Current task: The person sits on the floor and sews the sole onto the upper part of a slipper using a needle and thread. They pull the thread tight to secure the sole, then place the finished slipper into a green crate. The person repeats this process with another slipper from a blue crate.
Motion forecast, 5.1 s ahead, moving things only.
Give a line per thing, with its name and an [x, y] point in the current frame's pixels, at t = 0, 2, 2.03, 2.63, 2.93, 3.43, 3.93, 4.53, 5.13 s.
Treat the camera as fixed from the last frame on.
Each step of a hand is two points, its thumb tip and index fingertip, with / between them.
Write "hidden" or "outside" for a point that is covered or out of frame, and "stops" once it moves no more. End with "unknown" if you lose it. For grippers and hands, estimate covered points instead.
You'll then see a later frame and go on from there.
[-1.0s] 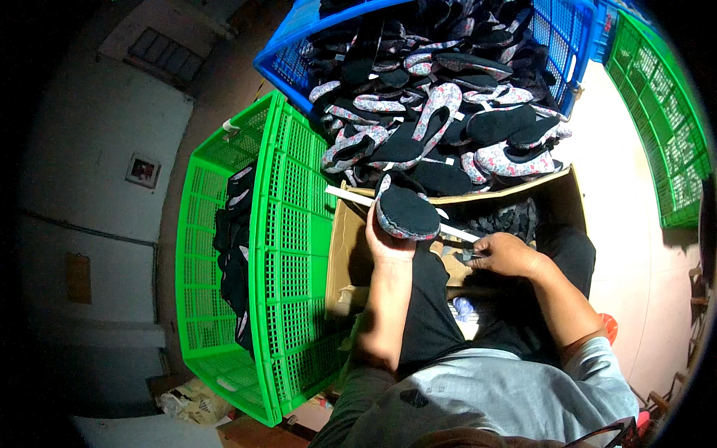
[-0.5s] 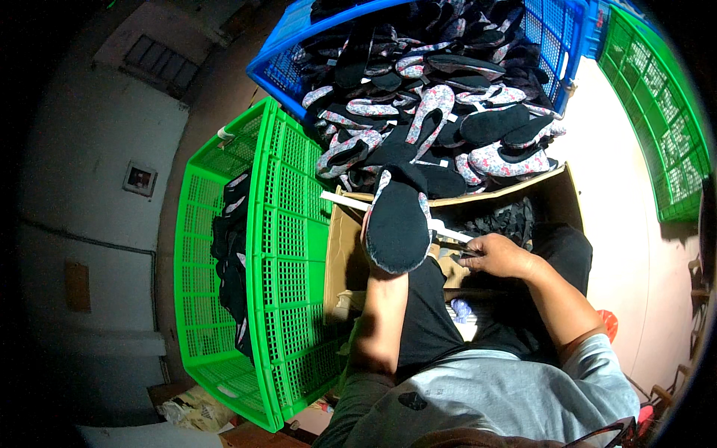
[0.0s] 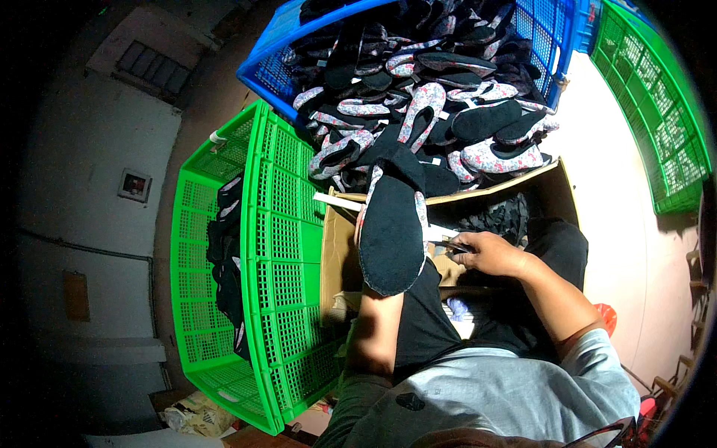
black slipper with floral lining: [392, 227] [404, 225] stops
left hand: [406, 223]/[394, 204] [369, 208]/[392, 191] [369, 207]/[393, 191] [368, 207]/[391, 191] [369, 206]/[391, 190] stops

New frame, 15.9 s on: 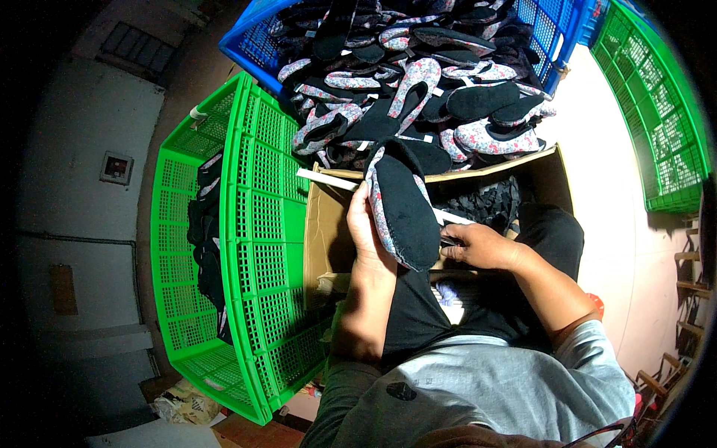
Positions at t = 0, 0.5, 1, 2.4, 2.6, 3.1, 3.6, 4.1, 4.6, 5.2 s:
black slipper with floral lining: [402, 207] [403, 206] [401, 206] [452, 249] [439, 280] [416, 297] [391, 275] [376, 272] [377, 268] [383, 267]
small dark thread snips: [448, 241] [448, 241] hidden [480, 256] [461, 294] [425, 313] [387, 280] [374, 249] [376, 254] [386, 250]
left hand: [365, 182]/[387, 173] [364, 183]/[387, 172] [364, 182]/[387, 172] [426, 241]/[436, 239] [412, 272]/[423, 268] [387, 296]/[382, 297] [370, 292]/[366, 288] [384, 308]/[369, 296] [388, 301]/[371, 293] [388, 298]/[374, 303]

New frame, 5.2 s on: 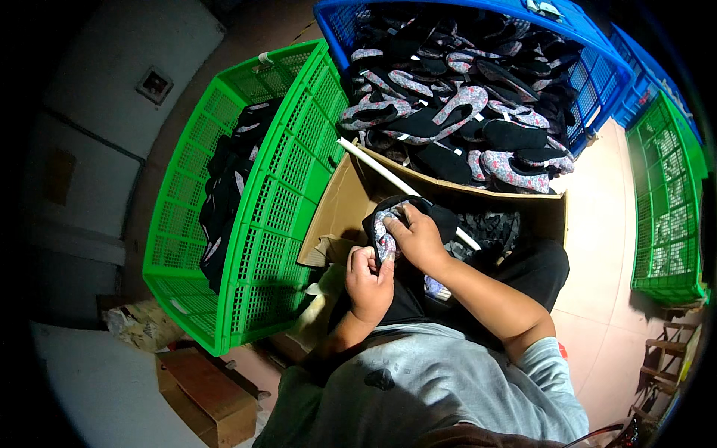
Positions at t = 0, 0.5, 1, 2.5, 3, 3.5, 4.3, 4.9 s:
black slipper with floral lining: [394, 228] [409, 233] [419, 243] [417, 196] [467, 198] [489, 185] [471, 209] [472, 216]
small dark thread snips: [401, 216] [462, 211] [442, 224] hidden hidden hidden hidden hidden
left hand: [389, 258]/[377, 256] [374, 246]/[370, 239] [386, 248]/[393, 235] [429, 175]/[407, 145] [464, 191]/[466, 175] [453, 165]/[453, 155] [461, 164]/[459, 175] [472, 177]/[466, 173]
right hand: [387, 220]/[395, 220] [439, 230]/[430, 223] [432, 238]/[437, 223] [453, 204]/[454, 204] [484, 201]/[488, 173] [490, 188]/[506, 177] [487, 189]/[493, 186] [488, 180]/[491, 187]

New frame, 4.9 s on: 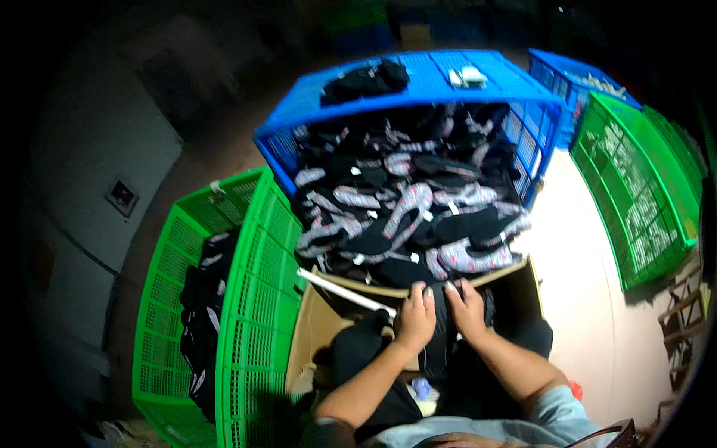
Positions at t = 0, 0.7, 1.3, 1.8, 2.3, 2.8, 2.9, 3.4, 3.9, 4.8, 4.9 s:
black slipper with floral lining: [440, 325] [437, 338] [437, 341] [445, 321] [438, 314] [420, 299] [422, 300] [437, 285] [441, 289] [438, 304] [439, 301]
small dark thread snips: hidden [455, 289] [454, 288] [484, 280] [484, 278] [451, 303] [449, 305] [464, 285] [468, 288] stops
left hand: [431, 291]/[426, 287] [424, 285]/[431, 297] [419, 283]/[430, 289] [443, 294]/[428, 290] [423, 287]/[420, 300] [392, 279]/[400, 284] [395, 280]/[402, 282] [438, 293]/[415, 286] [450, 301]/[426, 294] [441, 303]/[429, 300] [440, 300]/[428, 299]
right hand: [448, 287]/[453, 292] [448, 289]/[441, 302] [447, 287]/[436, 298] [475, 272]/[462, 279] [474, 271]/[463, 276] [437, 300]/[440, 295] [434, 303]/[439, 295] [453, 279]/[450, 289] [459, 281]/[452, 292] [456, 289]/[445, 296] [457, 289]/[446, 296]

